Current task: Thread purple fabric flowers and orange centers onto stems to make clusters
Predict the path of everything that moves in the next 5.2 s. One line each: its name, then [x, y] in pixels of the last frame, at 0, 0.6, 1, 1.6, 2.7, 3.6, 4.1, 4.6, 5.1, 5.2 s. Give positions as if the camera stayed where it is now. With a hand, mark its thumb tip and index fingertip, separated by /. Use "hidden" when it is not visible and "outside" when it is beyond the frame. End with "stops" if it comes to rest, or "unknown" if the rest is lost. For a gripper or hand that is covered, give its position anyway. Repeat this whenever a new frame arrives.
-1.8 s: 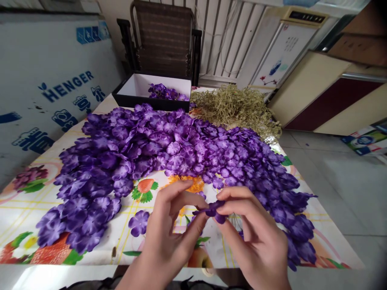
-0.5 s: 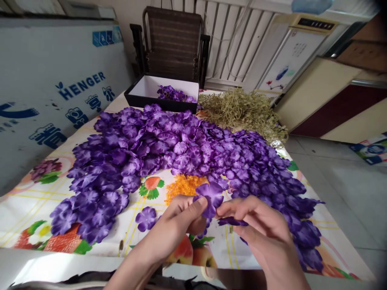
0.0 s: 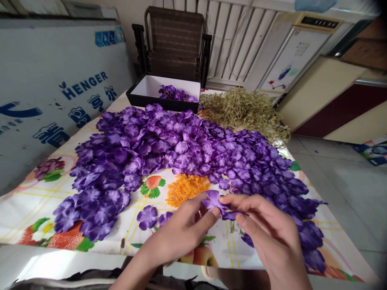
light purple fabric flower: [213, 201] [212, 202] [217, 203] [221, 208] [256, 252] [176, 203] [160, 194] stops
purple fabric flower on a stem: [231, 216] [232, 229] [240, 229] [246, 240] hidden [233, 231] [199, 229] [204, 235] hidden hidden
left hand: [220, 209]/[219, 215] [214, 200]/[200, 233] [216, 202]/[206, 238] [221, 213]/[211, 242] unknown
right hand: [238, 212]/[239, 214] [239, 225]/[239, 226] [251, 225]/[247, 225] [254, 239]/[255, 247] unknown

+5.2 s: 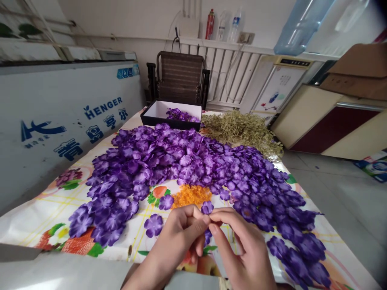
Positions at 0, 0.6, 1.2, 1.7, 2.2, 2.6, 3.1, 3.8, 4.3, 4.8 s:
small purple fabric flower: hidden hidden [188, 221] [193, 219] [210, 211] [230, 210] [233, 211] [222, 212] [215, 213] [213, 213]
large purple fabric flower: [207, 236] [207, 236] [207, 236] [207, 236] [207, 236] [207, 236] [209, 210] [221, 215] [213, 216] [211, 217]
left hand: [214, 213]/[205, 231] [211, 214]/[209, 231] [182, 217]/[180, 227] [190, 215]/[187, 226] [193, 215]/[187, 227] [192, 213]/[188, 222] [207, 211]/[205, 220] [228, 221]/[226, 222] [217, 216]/[216, 224] [214, 215]/[215, 218]
right hand: [215, 225]/[207, 222] [215, 213]/[216, 200] [232, 202]/[235, 194] [201, 218]/[195, 218] [215, 207]/[213, 216] [235, 209]/[231, 209] [237, 209]/[237, 202] [227, 210]/[227, 215] [221, 208]/[224, 201] [219, 209]/[224, 198]

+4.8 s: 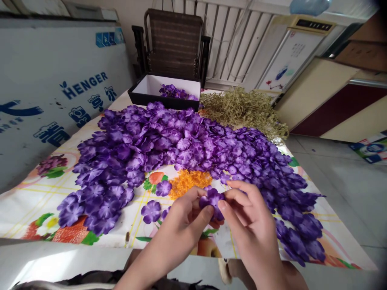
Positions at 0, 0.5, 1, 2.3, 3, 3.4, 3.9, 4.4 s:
small purple fabric flower: [213, 201] [182, 178] [180, 177] [184, 180] [206, 191] [208, 196] [206, 199] [202, 190]
large purple fabric flower: [212, 205] [180, 180] [178, 179] [182, 182] [204, 192] [206, 197] [204, 199] [200, 191]
orange flower center: hidden hidden hidden [204, 186] [206, 196] [204, 196] [202, 196] [200, 195]
left hand: [216, 204]/[216, 207] [185, 179]/[185, 177] [182, 178]/[183, 177] [187, 181]/[184, 182] [199, 194]/[203, 196] [201, 200]/[205, 205] [197, 205]/[209, 205] [200, 196]/[201, 200]
right hand: [221, 198]/[227, 185] [208, 194]/[202, 196] [204, 192]/[200, 194] [202, 188]/[204, 188] [204, 197]/[209, 206] [206, 200]/[213, 211] [202, 203]/[212, 209] [207, 196]/[202, 199]

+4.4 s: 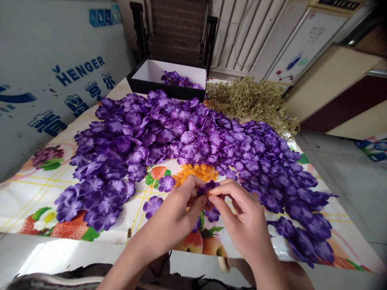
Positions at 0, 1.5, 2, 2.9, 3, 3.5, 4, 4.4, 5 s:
small purple fabric flower: [209, 188] [217, 192] [221, 194] [262, 188] [294, 190] hidden hidden hidden hidden
large purple fabric flower: [207, 189] [216, 193] [221, 197] [261, 191] [293, 193] hidden hidden hidden hidden
small purple fabric flower: hidden hidden hidden [219, 189] [219, 189] [219, 189] [234, 179] [247, 175] [212, 200]
left hand: [207, 195]/[208, 199] [215, 197]/[227, 196] [209, 196]/[212, 182] [199, 174]/[193, 167] [198, 172]/[192, 166] [207, 183]/[210, 186] [193, 177]/[196, 179] [162, 176]/[159, 176] [199, 187]/[196, 183]
right hand: [215, 195]/[210, 199] [221, 196]/[221, 200] [224, 195]/[220, 199] [257, 188]/[257, 184] [277, 188]/[277, 184] [236, 190]/[229, 183] [235, 182]/[234, 176] [246, 178]/[251, 180] [214, 198]/[223, 204]

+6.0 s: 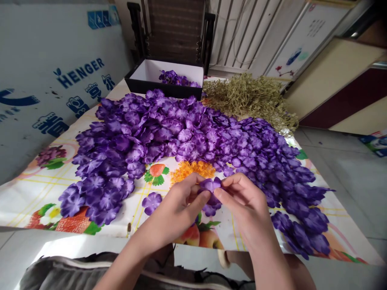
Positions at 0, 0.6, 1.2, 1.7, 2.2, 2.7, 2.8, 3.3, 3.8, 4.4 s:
small purple fabric flower: [211, 185] [209, 186] [180, 164] [181, 166] [185, 169] [209, 189] [221, 201] [263, 252] [264, 238] [271, 223]
large purple fabric flower: [209, 188] [208, 190] [179, 166] [180, 168] [183, 171] [205, 190] [215, 200] [246, 241] [248, 230] [257, 220]
orange flower center: hidden hidden hidden hidden [212, 173] [237, 198] [254, 214] [263, 247] [250, 236] [263, 224]
left hand: [215, 192]/[212, 196] [208, 185]/[203, 190] [179, 165]/[178, 168] [180, 166]/[180, 169] [186, 171]/[181, 172] [204, 188]/[198, 194] [214, 198]/[209, 207] [248, 233]/[240, 242] [245, 231]/[248, 239] [255, 228]/[262, 222]
right hand: [215, 188]/[223, 190] [221, 184]/[226, 172] [211, 179]/[209, 178] [216, 178]/[212, 177] [213, 173]/[207, 172] [238, 195]/[237, 195] [253, 211]/[255, 216] [257, 249]/[274, 259] [257, 240]/[262, 252] [267, 225]/[266, 237]

